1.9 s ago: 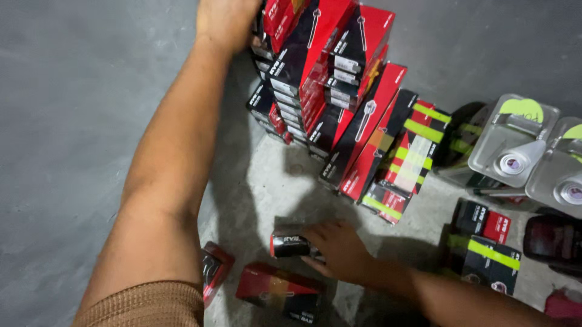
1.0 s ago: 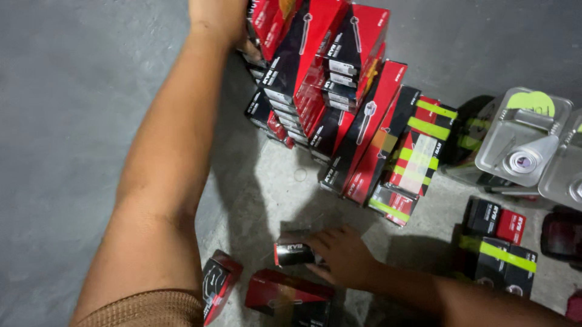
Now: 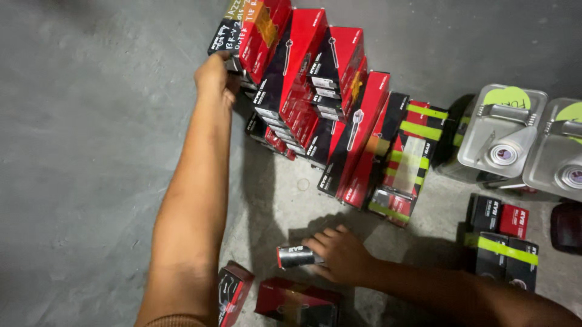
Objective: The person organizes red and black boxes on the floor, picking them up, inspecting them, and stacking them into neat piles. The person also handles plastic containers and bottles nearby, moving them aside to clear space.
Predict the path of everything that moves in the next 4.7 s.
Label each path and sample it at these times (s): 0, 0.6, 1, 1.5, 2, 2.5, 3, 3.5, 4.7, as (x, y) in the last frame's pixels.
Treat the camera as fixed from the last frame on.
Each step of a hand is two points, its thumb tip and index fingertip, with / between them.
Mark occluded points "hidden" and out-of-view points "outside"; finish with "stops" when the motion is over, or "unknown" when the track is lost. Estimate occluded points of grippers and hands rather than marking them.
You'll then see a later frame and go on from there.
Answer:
taped pair of red and black boxes with handwritten BR-V lettering: (249, 38) (248, 31) (247, 30) (243, 24) (233, 156) (225, 254) (228, 260) (219, 266) (219, 266)
red and black KYB box with pink sticker: (298, 256) (300, 256) (300, 257) (300, 257) (301, 258) (296, 258) (296, 258) (299, 257) (239, 251)
left hand: (228, 42)/(236, 46) (228, 33)/(237, 42) (227, 24)/(222, 49) outside/(194, 45) unknown
right hand: (316, 271)/(306, 244) (312, 270)/(307, 243) (313, 271)/(306, 243) (314, 272)/(307, 245) (315, 274)/(311, 246) (312, 271)/(304, 248) (312, 270)/(306, 249) (319, 271)/(310, 245) (355, 230)/(343, 196)

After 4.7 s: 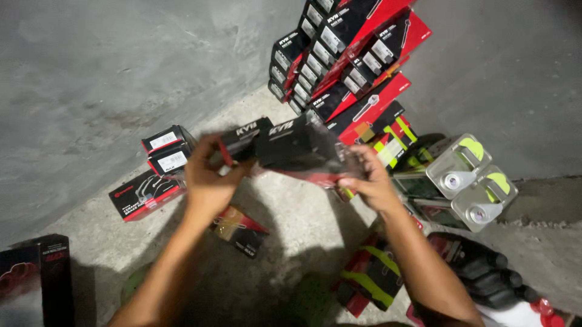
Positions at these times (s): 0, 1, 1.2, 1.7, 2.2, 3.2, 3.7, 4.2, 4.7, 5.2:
red and black KYB box with pink sticker: (244, 145) (234, 167) (240, 178) (287, 176) (243, 175) (248, 169) (241, 171) (246, 179) (268, 183) (306, 139)
red and black KYB box: (305, 153) (340, 145) (349, 160) (352, 177) (317, 199) (313, 208) (320, 210) (312, 180) (296, 199) (315, 159)
left hand: (250, 162)/(231, 138) (201, 136)/(225, 131) (245, 173)/(236, 140) (294, 187)/(265, 157) (214, 136)/(237, 138) (244, 142)/(256, 143) (248, 143)/(257, 139) (216, 157)/(239, 149) (236, 175)/(265, 166) (233, 156)/(255, 136)
right hand: (343, 182)/(349, 152) (363, 159)/(391, 134) (349, 176)/(375, 150) (339, 187)/(359, 159) (313, 210)/(323, 177) (304, 218)/(313, 180) (306, 220)/(324, 179) (311, 180)/(330, 153) (289, 198)/(306, 171) (323, 166)/(364, 117)

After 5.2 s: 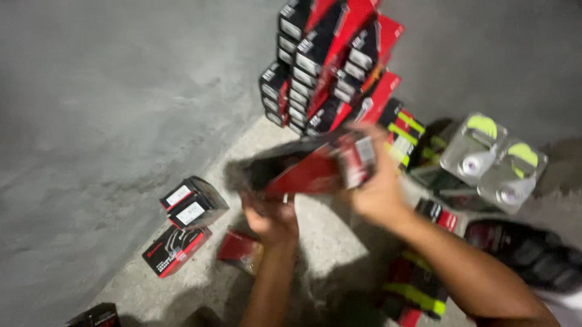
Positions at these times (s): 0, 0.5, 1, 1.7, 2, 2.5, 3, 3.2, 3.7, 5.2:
taped pair of red and black boxes with handwritten BR-V lettering: (193, 203) (193, 203) (193, 203) (193, 203) (193, 203) (193, 203) (193, 203) (193, 203) (203, 205) outside
red and black KYB box with pink sticker: (305, 163) outside (299, 4) outside outside outside hidden hidden hidden hidden
red and black KYB box: (318, 180) (314, 6) (297, 33) (304, 12) (305, 8) (303, 9) hidden hidden hidden hidden
left hand: (242, 195)/(258, 170) (210, 194)/(232, 169) (233, 191)/(249, 174) (251, 186)/(265, 172) (250, 181)/(265, 169) (204, 200)/(205, 194) (143, 222)/(124, 217) (203, 237)/(179, 190) (214, 220)/(202, 180) outside
right hand: (324, 187)/(352, 131) (337, 14)/outside (292, 42)/outside (302, 16)/outside outside (295, 9)/outside (291, 111)/(297, 95) (268, 209)/(259, 188) (265, 244)/(258, 225) outside

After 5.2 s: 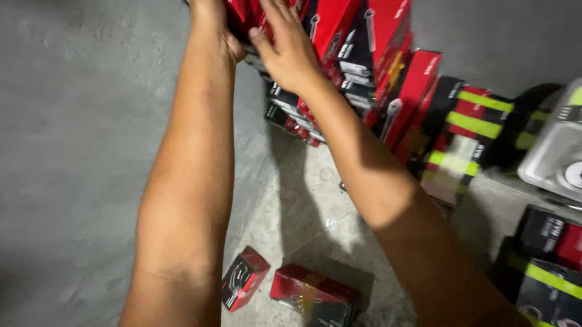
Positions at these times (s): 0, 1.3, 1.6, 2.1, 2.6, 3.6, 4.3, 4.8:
taped pair of red and black boxes with handwritten BR-V lettering: (235, 13) (215, 5) (210, 4) (216, 4) (215, 15) outside outside outside
left hand: outside (224, 4)/(189, 9) (215, 10)/outside (211, 36)/outside (205, 34)/(197, 18) (182, 1)/outside outside/(175, 4) outside
right hand: (239, 19)/outside (231, 89)/(233, 20) (244, 79)/(231, 15) (246, 80)/(234, 13) (239, 88)/(229, 18) outside outside (208, 8)/outside

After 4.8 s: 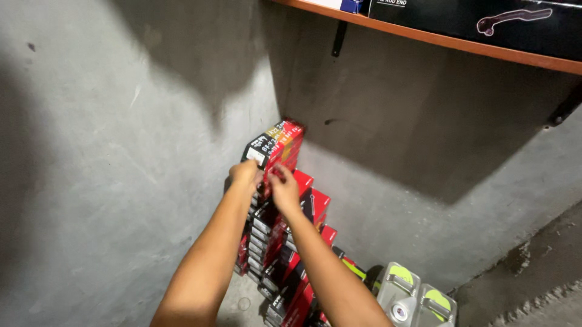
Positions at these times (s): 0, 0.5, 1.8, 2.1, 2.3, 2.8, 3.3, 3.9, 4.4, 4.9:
taped pair of red and black boxes with handwritten BR-V lettering: (273, 150) (272, 148) (283, 164) stops
left hand: (259, 154)/(259, 153) (256, 162)/(257, 163) (188, 274)/(192, 281) (166, 306)/(161, 306) outside outside outside outside outside outside
right hand: (268, 172)/(279, 159) (262, 176)/(265, 153) (258, 171)/(287, 147) unknown

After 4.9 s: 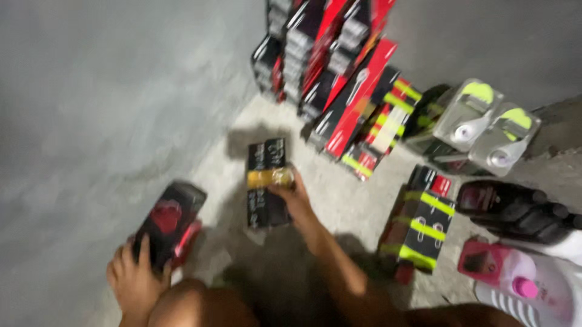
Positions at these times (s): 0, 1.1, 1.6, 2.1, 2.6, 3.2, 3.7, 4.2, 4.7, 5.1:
pair of red and black KYB boxes with yellow tape band: (269, 182) (366, 45) (356, 3) outside outside outside (407, 26) (428, 33) (434, 34) (467, 24)
left hand: (169, 260)/(144, 232) (321, 34)/(337, 44) (318, 14)/(356, 29) outside outside outside/(386, 2) outside/(414, 17) (397, 1)/(432, 25) outside/(413, 23) outside
right hand: (272, 188)/(285, 164) (382, 60)/(390, 36) (357, 110)/(362, 86) (409, 37)/(390, 28) outside outside outside outside outside outside

